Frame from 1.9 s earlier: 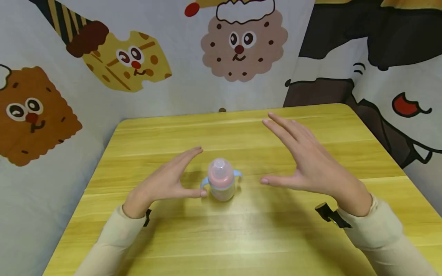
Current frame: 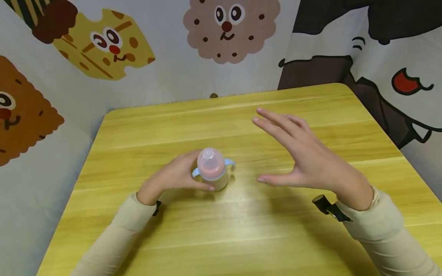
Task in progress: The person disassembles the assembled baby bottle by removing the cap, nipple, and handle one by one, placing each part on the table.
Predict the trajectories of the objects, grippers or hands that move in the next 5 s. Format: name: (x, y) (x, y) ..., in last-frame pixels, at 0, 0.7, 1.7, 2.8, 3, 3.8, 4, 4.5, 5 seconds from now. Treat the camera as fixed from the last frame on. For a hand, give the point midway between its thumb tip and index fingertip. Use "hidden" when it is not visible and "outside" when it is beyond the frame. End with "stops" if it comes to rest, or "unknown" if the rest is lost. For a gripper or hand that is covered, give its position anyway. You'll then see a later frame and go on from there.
clear dome bottle cap: (210, 158) (213, 154) (220, 141) (233, 150) (235, 147) (237, 141) (234, 142) (232, 139) (239, 130)
nipple with pink ring and straw: (211, 166) (214, 162) (217, 149) (225, 154) (226, 151) (228, 146) (226, 147) (224, 144) (225, 141)
clear baby bottle with blue handles: (215, 179) (216, 176) (208, 161) (206, 162) (205, 160) (207, 160) (205, 160) (204, 158) (206, 156)
left hand: (217, 174) (219, 171) (215, 163) (219, 161) (219, 159) (218, 157) (216, 157) stops
right hand: (256, 149) (256, 144) (231, 144) (228, 154) (230, 151) (233, 145) (231, 145) (231, 139) (237, 134)

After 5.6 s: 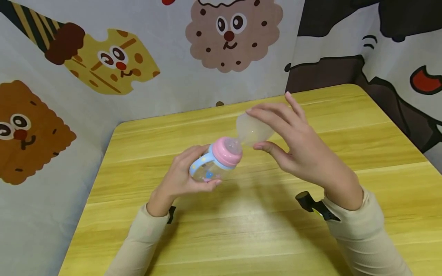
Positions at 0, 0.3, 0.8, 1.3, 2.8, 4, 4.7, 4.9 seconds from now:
clear dome bottle cap: (253, 128) (262, 120) (283, 102) (297, 96) (294, 107) (296, 120) (296, 124) (296, 124)
nipple with pink ring and straw: (228, 151) (227, 149) (225, 148) (224, 146) (216, 140) stops
clear baby bottle with blue handles: (210, 166) (208, 165) (206, 164) (205, 163) (198, 159) stops
left hand: (218, 165) (217, 164) (215, 163) (215, 162) (209, 157) stops
right hand: (254, 132) (261, 121) (285, 102) (300, 98) (297, 105) (299, 116) stops

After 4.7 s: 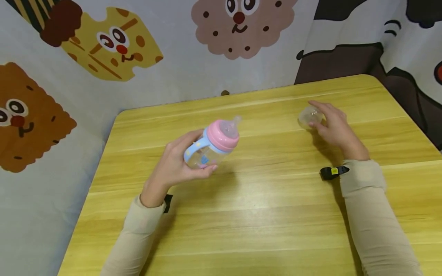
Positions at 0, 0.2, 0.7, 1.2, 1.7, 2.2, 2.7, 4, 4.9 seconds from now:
nipple with pink ring and straw: (224, 133) (225, 134) (228, 135) (227, 135) (228, 137) (236, 143) (238, 145) (246, 150) (248, 154)
clear baby bottle with blue handles: (204, 153) (205, 154) (208, 154) (207, 154) (207, 155) (213, 161) (216, 162) (222, 167) (223, 167)
left hand: (214, 150) (215, 151) (217, 152) (217, 152) (216, 153) (222, 158) (224, 160) (231, 164) (231, 165)
right hand: (311, 111) (311, 112) (310, 114) (320, 106) (318, 99) (311, 106) (296, 120) (250, 155) (242, 159)

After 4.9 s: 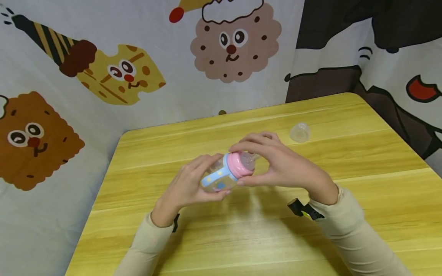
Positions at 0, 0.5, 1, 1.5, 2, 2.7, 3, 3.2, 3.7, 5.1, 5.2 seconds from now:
nipple with pink ring and straw: (242, 164) (241, 165) (238, 167) (237, 168) (238, 171) (242, 169) (240, 168) (241, 169) (245, 172) stops
clear baby bottle with blue handles: (220, 177) (219, 179) (218, 181) (216, 181) (217, 183) (219, 183) (217, 183) (217, 184) (221, 186) stops
left hand: (227, 175) (227, 177) (226, 179) (225, 180) (226, 183) (228, 183) (227, 182) (227, 183) (229, 185) stops
right hand: (236, 169) (235, 169) (233, 170) (232, 171) (235, 178) (241, 164) (243, 159) (240, 164) (240, 175) (242, 164) (242, 164)

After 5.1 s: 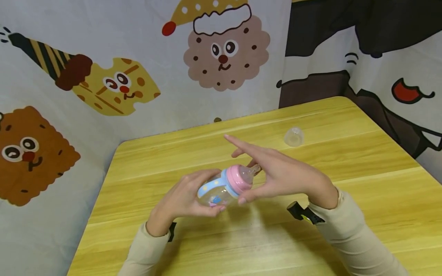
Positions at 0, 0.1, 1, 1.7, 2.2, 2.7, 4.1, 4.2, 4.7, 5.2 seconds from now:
nipple with pink ring and straw: (240, 178) (240, 178) (241, 178) (241, 179) (241, 175) (241, 174) (253, 161) (254, 159) (264, 146) (274, 131)
right hand: (234, 169) (234, 169) (234, 185) (234, 187) (234, 175) (240, 179) (256, 166) (257, 164) (266, 152) (277, 139)

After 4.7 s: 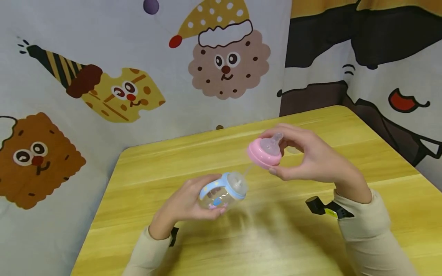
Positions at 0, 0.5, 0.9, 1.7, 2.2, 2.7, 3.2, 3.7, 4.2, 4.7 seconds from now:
nipple with pink ring and straw: (265, 151) (274, 136) (280, 125) (278, 134) (283, 139) (283, 139) (285, 148) (286, 157) (282, 155) (277, 147)
clear baby bottle with blue handles: (221, 192) (221, 193) (217, 190) (217, 187) (219, 187) (217, 187) (217, 188) (217, 188) (214, 186) (211, 185)
left hand: (226, 195) (225, 196) (222, 193) (221, 191) (222, 191) (220, 189) (219, 189) (220, 189) (217, 187) (214, 186)
right hand: (268, 157) (278, 144) (284, 132) (281, 140) (287, 144) (286, 144) (288, 153) (289, 160) (286, 157) (280, 148)

